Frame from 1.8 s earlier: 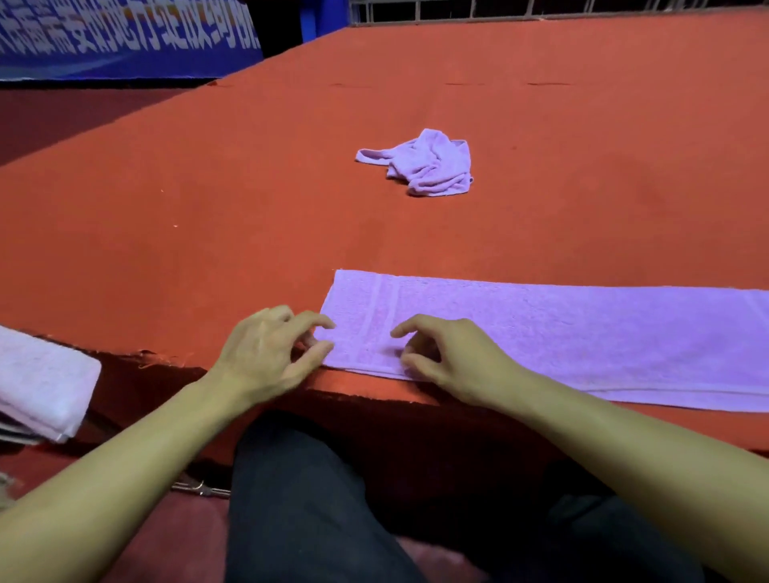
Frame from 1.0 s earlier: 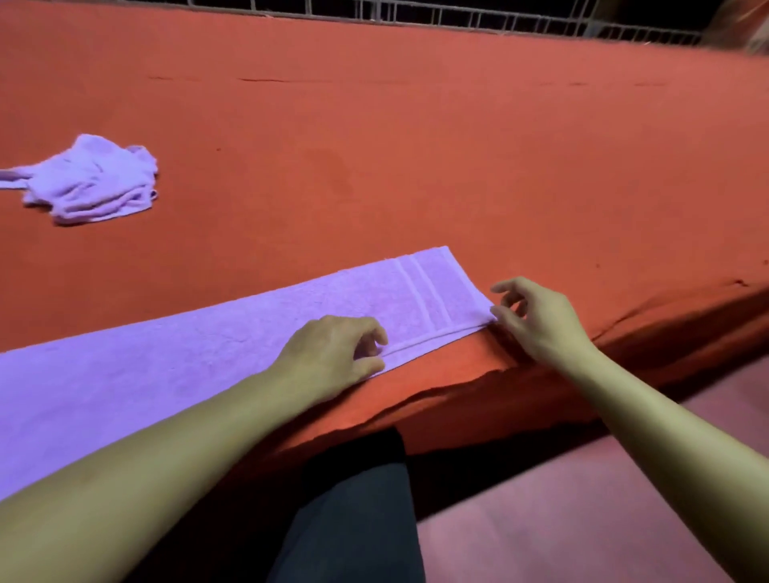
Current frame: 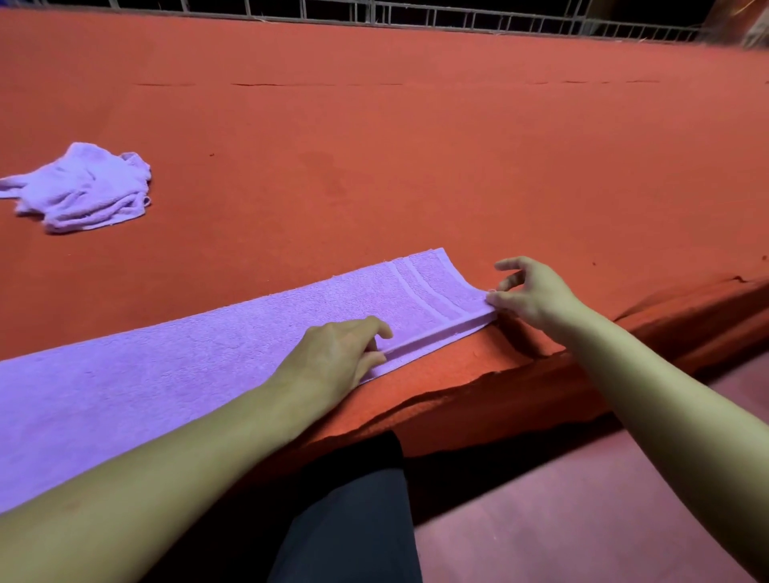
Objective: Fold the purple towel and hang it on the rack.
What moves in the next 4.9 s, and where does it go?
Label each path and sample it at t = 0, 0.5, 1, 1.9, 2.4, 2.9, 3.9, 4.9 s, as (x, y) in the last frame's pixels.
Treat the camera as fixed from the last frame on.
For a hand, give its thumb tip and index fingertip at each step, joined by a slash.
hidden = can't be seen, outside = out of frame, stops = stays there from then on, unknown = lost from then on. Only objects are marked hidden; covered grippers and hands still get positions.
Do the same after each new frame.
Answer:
purple towel: (174, 373) (171, 375) (182, 353) (229, 378) (160, 383) (145, 398) (176, 401) (128, 421)
left hand: (384, 347)/(389, 326) (374, 366)/(380, 350) (315, 318)/(321, 308) (296, 291)/(291, 265) (324, 361)/(324, 335) (326, 376)/(330, 361) outside outside
right hand: (488, 299)/(495, 271) (477, 309)/(471, 290) (435, 277)/(425, 261) (456, 246)/(437, 210) (503, 302)/(481, 261) (500, 312)/(486, 284) (12, 425)/outside (2, 461)/outside

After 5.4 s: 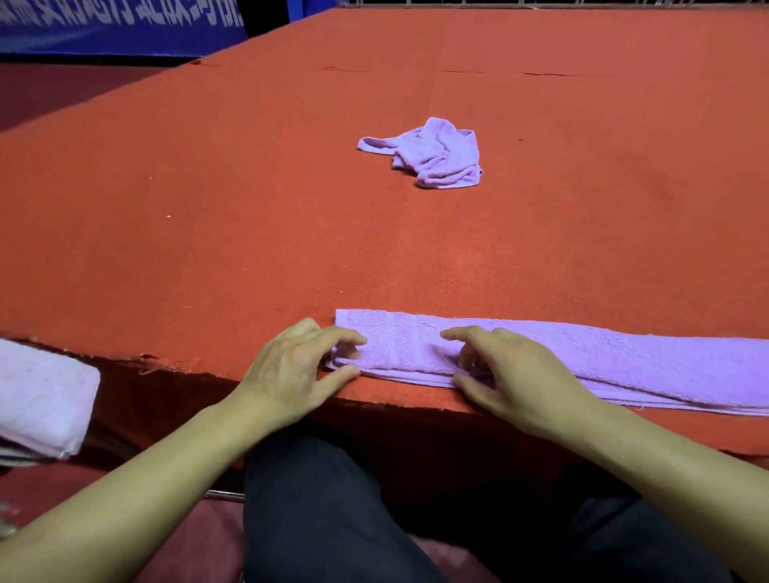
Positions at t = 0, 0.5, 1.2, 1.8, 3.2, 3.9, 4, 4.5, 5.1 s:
purple towel: (649, 367) (649, 367) (587, 360) (618, 362) (589, 344) (589, 344) (589, 344) (589, 344) (696, 344)
left hand: (357, 369)/(360, 340) (341, 354)/(347, 331) (533, 373)/(536, 357) (532, 373)/(539, 352) (549, 337)/(536, 286) (755, 373)/(748, 318) (759, 393)/(749, 339) outside outside
right hand: (455, 377)/(438, 336) (445, 370)/(425, 328) (611, 382)/(596, 344) (658, 387)/(645, 350) (605, 347)/(580, 296) outside outside outside outside

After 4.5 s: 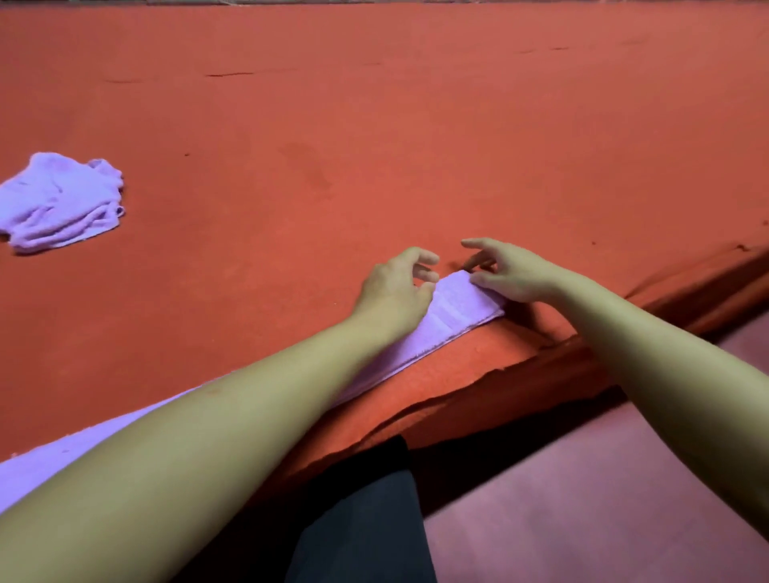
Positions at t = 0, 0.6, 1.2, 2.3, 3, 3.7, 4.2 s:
purple towel: (138, 415) (251, 373) (204, 401) (127, 468) outside outside outside
left hand: (425, 287)/(438, 263) (454, 282)/(444, 255) (440, 288)/(416, 249) (81, 392)/outside outside outside/(3, 418) outside
right hand: (474, 279)/(462, 246) (468, 265)/(460, 227) (463, 256)/(445, 222) (70, 330)/(35, 282) outside (129, 442)/(136, 386) (74, 445)/(96, 370)

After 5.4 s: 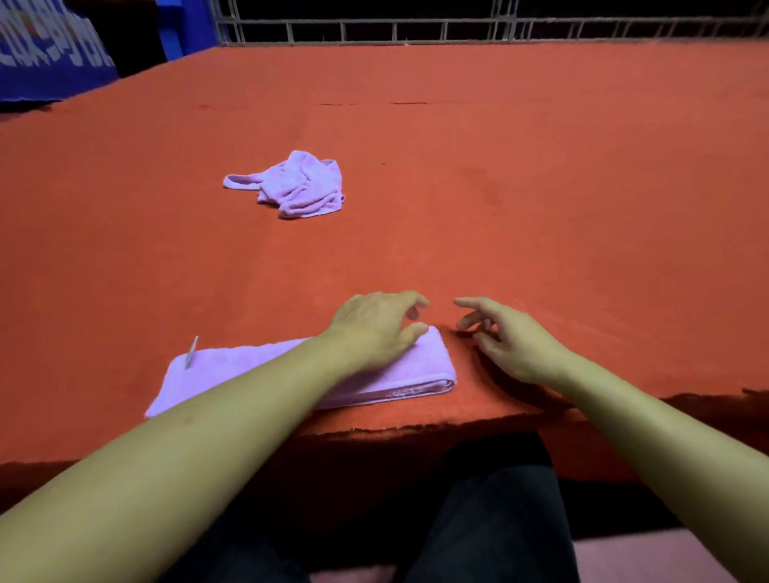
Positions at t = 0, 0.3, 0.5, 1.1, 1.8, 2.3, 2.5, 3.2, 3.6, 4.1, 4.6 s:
purple towel: (282, 361) (282, 361) (282, 361) (265, 319) hidden hidden hidden hidden hidden hidden hidden
left hand: (426, 319)/(429, 295) (444, 328)/(436, 306) (443, 331)/(438, 309) (270, 223)/(257, 165) unknown
right hand: (482, 337)/(453, 303) (465, 347)/(451, 307) (455, 345)/(444, 304) (281, 236)/(256, 155) unknown

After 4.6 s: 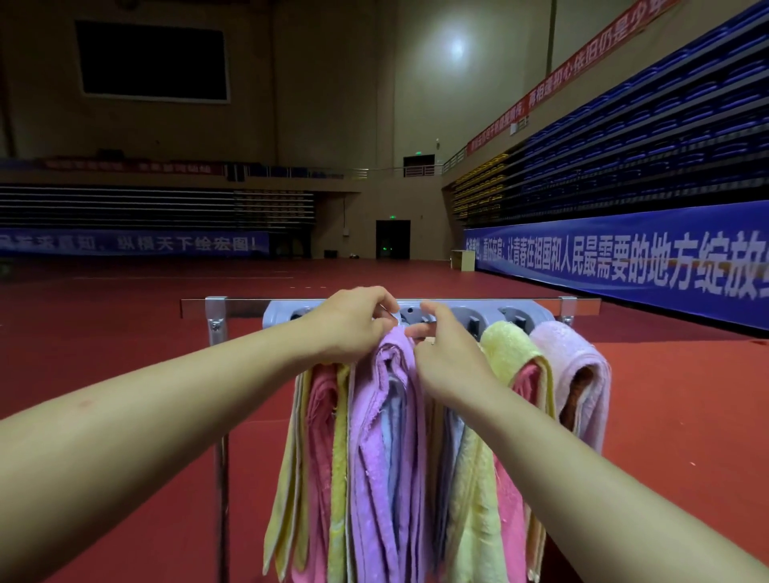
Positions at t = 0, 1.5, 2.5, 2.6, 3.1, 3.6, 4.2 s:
purple towel: (384, 439) (410, 466) hidden hidden hidden hidden hidden
left hand: (388, 317)/(399, 308) (403, 339)/(371, 314) outside outside outside outside unknown
right hand: (422, 347)/(417, 304) (441, 319)/(412, 327) outside outside outside outside unknown

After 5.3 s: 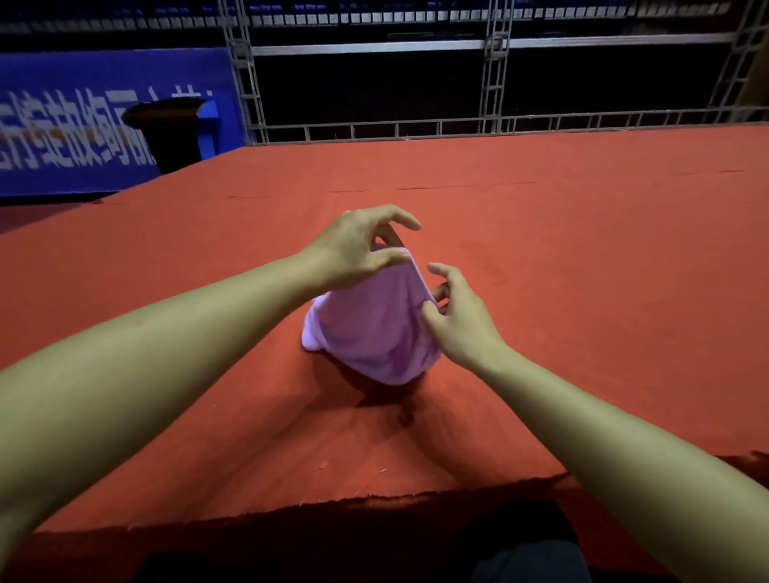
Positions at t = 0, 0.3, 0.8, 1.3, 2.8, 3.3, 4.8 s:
purple towel: (375, 319) (361, 303) (371, 284) (352, 265) (301, 346) (301, 357) (348, 348)
left hand: (408, 259)/(418, 232) (370, 243)/(367, 213) (309, 221)/(294, 189) (222, 163)/(220, 127) (195, 412)/(192, 374) (260, 346)/(266, 328) (532, 372)/(523, 345)
right hand: (424, 301)/(427, 262) (414, 292)/(418, 259) (446, 199)/(466, 137) (481, 170)/(486, 111) (389, 408)/(374, 362) (408, 367)/(402, 328) (576, 324)/(590, 307)

